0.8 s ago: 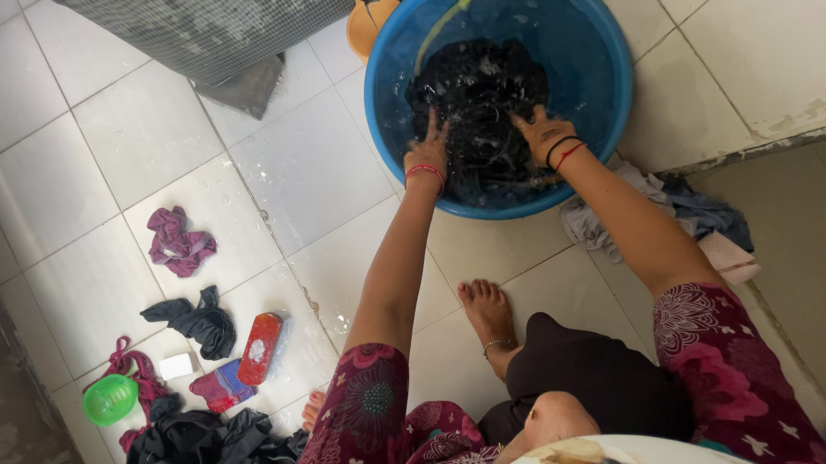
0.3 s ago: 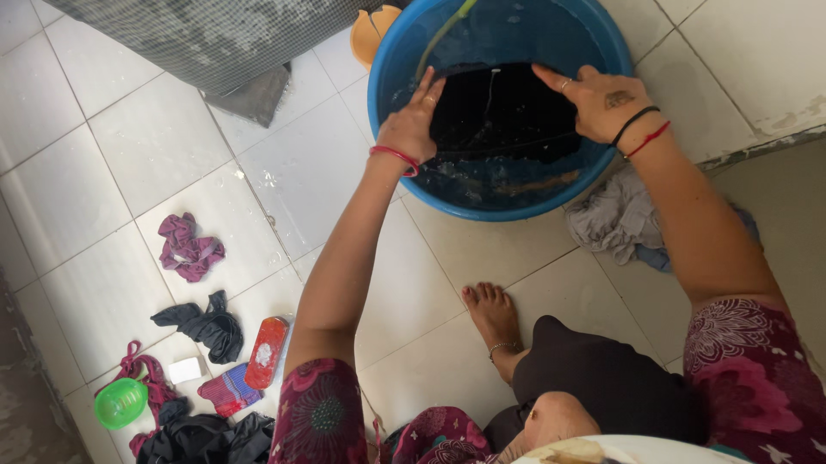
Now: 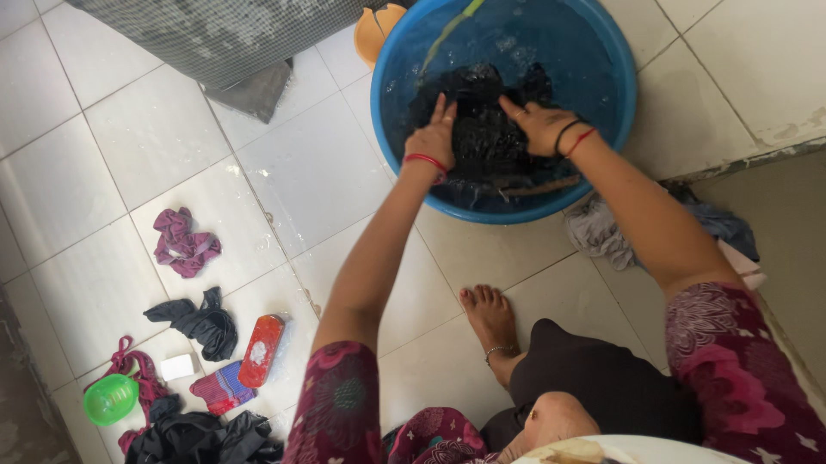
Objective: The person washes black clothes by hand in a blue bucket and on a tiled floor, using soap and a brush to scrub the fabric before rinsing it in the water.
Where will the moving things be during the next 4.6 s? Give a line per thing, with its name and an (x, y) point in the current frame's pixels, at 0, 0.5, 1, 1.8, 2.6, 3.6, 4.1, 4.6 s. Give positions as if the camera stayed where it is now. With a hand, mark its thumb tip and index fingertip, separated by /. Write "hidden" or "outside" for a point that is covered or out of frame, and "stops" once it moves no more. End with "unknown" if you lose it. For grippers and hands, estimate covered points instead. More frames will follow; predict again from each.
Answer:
wet black garment: (484, 126) (486, 127) (493, 124) (476, 139) (659, 3) (628, 42) hidden hidden
left hand: (442, 154)/(453, 99) (434, 171)/(451, 126) (490, 127)/(481, 81) (460, 190)/(445, 120) (505, 37)/outside (582, 10)/(609, 4) unknown
right hand: (539, 142)/(503, 96) (548, 143)/(512, 125) (480, 170)/(497, 73) (504, 135)/(485, 114) outside (560, 42)/outside unknown

